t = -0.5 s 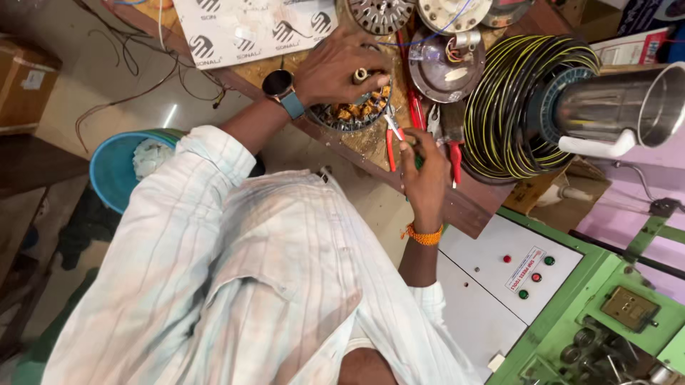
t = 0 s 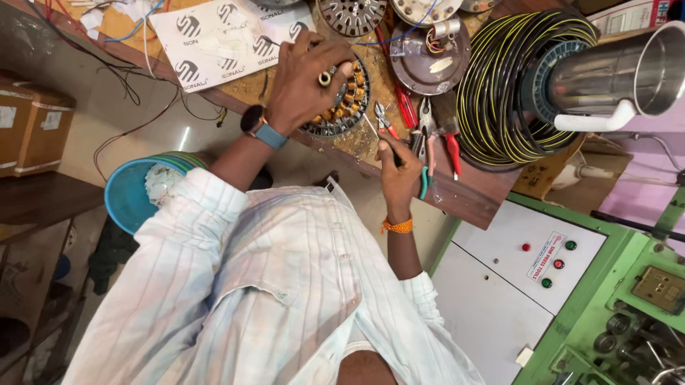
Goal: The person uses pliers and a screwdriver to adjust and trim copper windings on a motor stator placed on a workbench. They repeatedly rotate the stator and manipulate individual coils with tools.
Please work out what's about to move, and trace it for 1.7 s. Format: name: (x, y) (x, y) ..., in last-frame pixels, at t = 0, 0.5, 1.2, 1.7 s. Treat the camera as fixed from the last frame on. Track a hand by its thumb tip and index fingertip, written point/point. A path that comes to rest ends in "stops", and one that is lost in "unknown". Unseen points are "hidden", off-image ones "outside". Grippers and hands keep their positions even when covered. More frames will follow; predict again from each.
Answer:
green-handled screwdriver: (383, 142) (376, 139) (356, 129) (381, 141)
right hand: (381, 145)/(382, 134) (374, 139)/(373, 136) (351, 131)/(357, 128) (376, 143)/(380, 129)

